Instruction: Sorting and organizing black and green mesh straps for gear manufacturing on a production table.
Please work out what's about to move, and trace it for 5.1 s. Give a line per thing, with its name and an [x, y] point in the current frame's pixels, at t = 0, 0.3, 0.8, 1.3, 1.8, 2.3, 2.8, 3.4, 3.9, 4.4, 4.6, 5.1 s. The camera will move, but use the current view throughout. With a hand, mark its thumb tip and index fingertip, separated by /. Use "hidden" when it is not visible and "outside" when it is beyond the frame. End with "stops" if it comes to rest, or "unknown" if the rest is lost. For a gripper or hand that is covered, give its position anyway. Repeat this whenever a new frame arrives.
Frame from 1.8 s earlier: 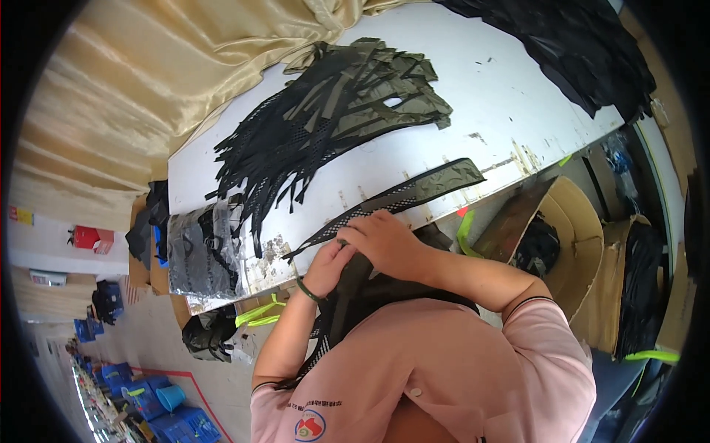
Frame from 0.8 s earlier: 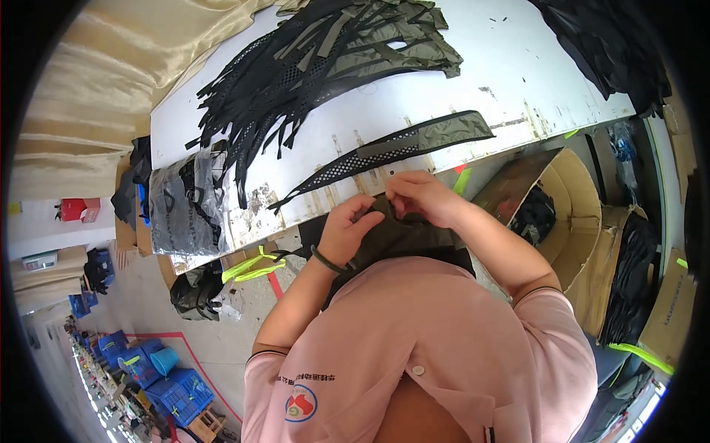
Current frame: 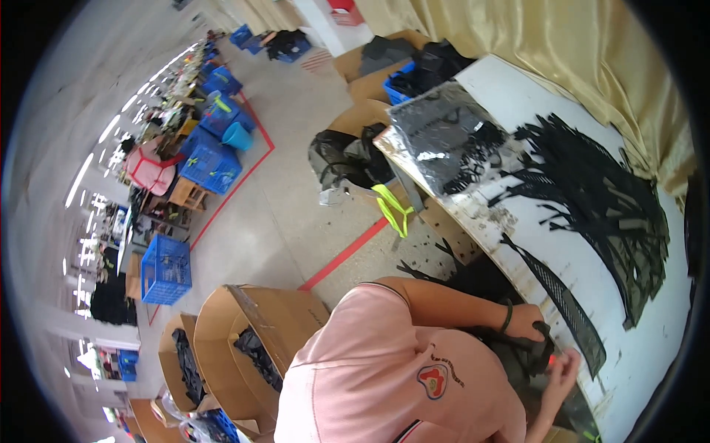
green and black mesh strap: [530, 352] [525, 343] [521, 334] [521, 334] hidden hidden hidden hidden hidden hidden hidden hidden
green and black mesh strap: [564, 301] [564, 301] [562, 297] [558, 293] [555, 295] [534, 298] [527, 332] hidden hidden hidden hidden hidden
green and black mesh strap: hidden hidden hidden hidden hidden hidden hidden [570, 306] [561, 331] [548, 327] [555, 304] [554, 318]
left hand: [541, 341]/[535, 334] [519, 353]/[523, 343] [520, 254]/[528, 243] [496, 241]/[497, 238] [481, 228]/[480, 227] [461, 236]/[463, 235] [435, 261]/[443, 246] [578, 294]/[596, 284] [563, 339]/[562, 335] [560, 336]/[559, 328] [553, 344]/[556, 336] [561, 331]/[566, 329]
right hand: [559, 359]/[565, 353] [534, 373]/[540, 374] [572, 327]/[579, 325] [533, 261]/[539, 249] [539, 270]/[547, 261] [568, 344]/[570, 344] [608, 294]/[614, 291] [566, 339]/[577, 330] [568, 358]/[578, 351] [569, 342]/[575, 336] [575, 338]/[574, 340] [569, 344]/[569, 332]

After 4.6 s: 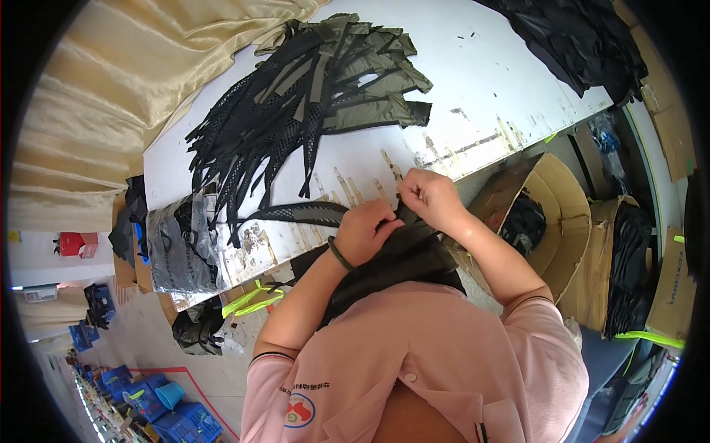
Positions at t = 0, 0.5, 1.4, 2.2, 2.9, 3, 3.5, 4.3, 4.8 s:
green and black mesh strap: [346, 217] [357, 226] [393, 238] hidden hidden hidden hidden [407, 229] [411, 224]
green and black mesh strap: hidden hidden hidden [351, 182] [362, 211] [366, 212] [367, 213] [319, 212] [319, 217]
left hand: [397, 225]/[388, 220] [381, 217]/[381, 209] [387, 260]/[382, 244] [379, 191]/[375, 165] [401, 188]/[386, 181] [410, 197]/[397, 189] [406, 208]/[403, 195] [379, 189]/[374, 181] [370, 200]/[366, 192]
right hand: [406, 191]/[408, 191] [404, 205]/[392, 199] [439, 237]/[443, 232] [407, 176]/[405, 174] [403, 171]/[397, 167] [410, 166]/[413, 170] [416, 173]/[413, 187] [431, 165]/[428, 168] [449, 218]/[445, 206]

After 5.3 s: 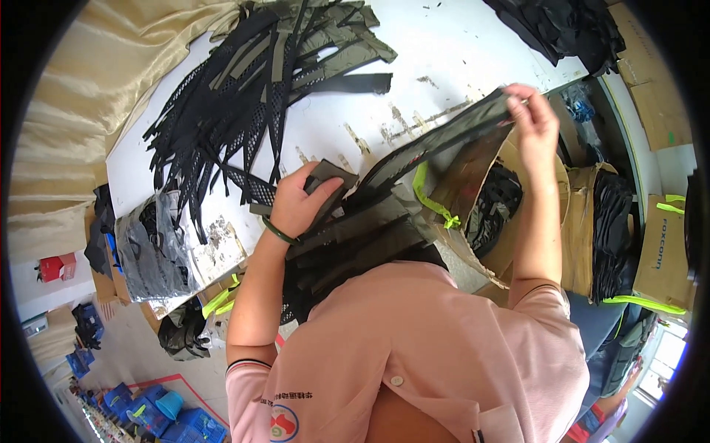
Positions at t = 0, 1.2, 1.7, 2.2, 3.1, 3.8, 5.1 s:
green and black mesh strap: [416, 150] [499, 10] [476, 28] [362, 7] [243, 398] hidden hidden
green and black mesh strap: [288, 199] [303, 198] [297, 225] [297, 225] [297, 225] [289, 227] [314, 214]
left hand: [338, 183]/[332, 176] [363, 189]/[352, 172] [369, 196]/[356, 166] [288, 133]/[221, 93] [249, 337]/[251, 332] [214, 409]/[214, 400] [334, 245]/[337, 222]
right hand: [511, 100]/[506, 92] [384, 166]/[373, 160] [441, 27]/[445, 31] [367, 4]/outside [199, 312]/[179, 308] [276, 229]/[256, 221] [389, 237]/[380, 227]

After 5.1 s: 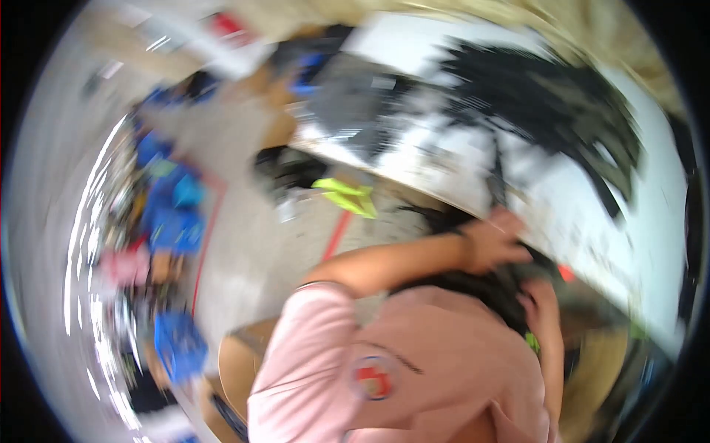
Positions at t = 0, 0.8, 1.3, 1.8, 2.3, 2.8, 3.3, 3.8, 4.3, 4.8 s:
green and black mesh strap: [508, 233] [477, 266] [518, 273] hidden hidden hidden hidden hidden hidden hidden
green and black mesh strap: [588, 172] [588, 172] [580, 168] [551, 218] [544, 230] [538, 244] [542, 244] [542, 266] [514, 255] hidden
green and black mesh strap: hidden hidden hidden hidden hidden hidden hidden [580, 143] [580, 143] [569, 183]
green and black mesh strap: hidden hidden hidden hidden hidden hidden hidden hidden [564, 140] [557, 176]
left hand: [497, 265]/[519, 257] [430, 272]/[431, 259] [526, 238]/[545, 215] [557, 253]/[555, 245] [542, 263]/[542, 255] [542, 257]/[544, 252] [547, 256]/[551, 249] [505, 269]/[513, 251] [496, 228]/[491, 214] [506, 210]/[522, 203]
right hand: [526, 302]/[530, 290] [567, 299]/[572, 296] [589, 228]/[594, 217] [572, 261]/[587, 245] [566, 250]/[568, 251] [559, 253]/[548, 251] [566, 266]/[570, 258] [607, 296]/[607, 301] [573, 303]/[576, 304] [576, 199]/[578, 195]

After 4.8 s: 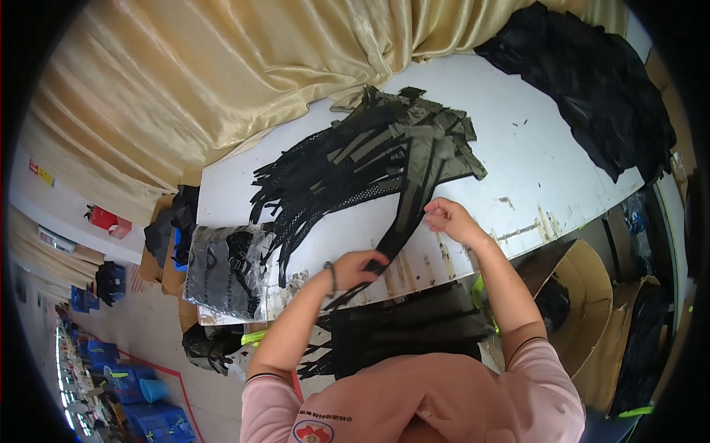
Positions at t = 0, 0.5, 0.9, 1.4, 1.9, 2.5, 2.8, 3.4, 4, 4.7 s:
green and black mesh strap: [404, 221] [379, 228] [363, 248] [374, 293] [372, 284] [363, 306] [368, 295] [414, 317] [399, 328] hidden
green and black mesh strap: [399, 217] [380, 223] [370, 238] [370, 238] [370, 238] [370, 238] [370, 238] [370, 238] [373, 238] [379, 246]
left hand: [375, 278]/[385, 262] [340, 260]/[339, 248] [435, 242]/[426, 217] [460, 259]/[449, 250] [453, 272]/[448, 265] [445, 259]/[446, 250] [428, 277]/[428, 265] [391, 337]/[389, 315] [403, 318]/[393, 306] [455, 264]/[454, 255]
right hand: [429, 220]/[429, 214] [441, 194]/[450, 183] [465, 205]/[465, 203] [462, 244]/[453, 242] [470, 225]/[477, 234] [470, 276]/[451, 253] [453, 266]/[454, 262] [490, 290]/[496, 291] [439, 211]/[447, 204] [466, 242]/[465, 241]

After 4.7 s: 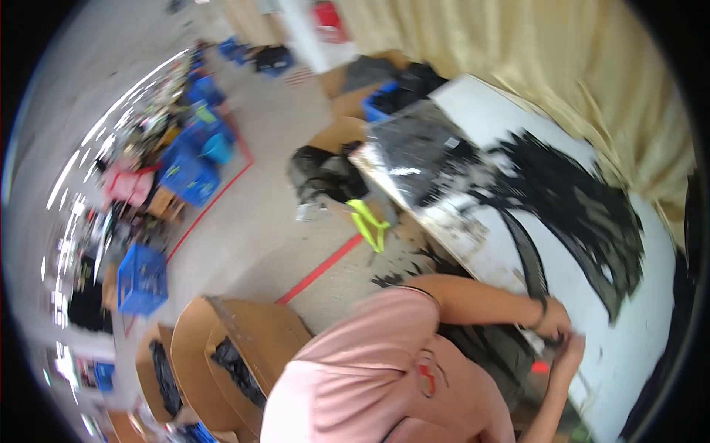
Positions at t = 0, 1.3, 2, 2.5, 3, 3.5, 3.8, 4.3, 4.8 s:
green and black mesh strap: [532, 271] [492, 274] [551, 338] [516, 329] hidden hidden hidden hidden hidden
green and black mesh strap: [586, 260] [586, 260] [586, 260] [586, 260] [572, 263] [544, 286] [550, 287] stops
black mesh strap with green end: hidden hidden hidden hidden [597, 211] [583, 256] [584, 250] [567, 284] [524, 327]
pile of green and black mesh straps: [577, 205] [577, 205] [577, 205] [577, 205] [577, 205] [565, 221] stops
left hand: [552, 339]/[557, 332] [561, 323]/[560, 311] [511, 315]/[513, 306] [559, 251]/[568, 236] [576, 226]/[581, 196] [563, 253]/[575, 234] [573, 233]/[581, 226] [555, 285]/[576, 272] [549, 316]/[546, 315]
right hand: [569, 334]/[569, 333] [584, 340]/[586, 334] [596, 384]/[591, 394] [591, 324]/[600, 317] [577, 276]/[594, 271] [555, 298]/[574, 297] [572, 317]/[579, 316] [586, 315]/[586, 313] [548, 324]/[564, 319]

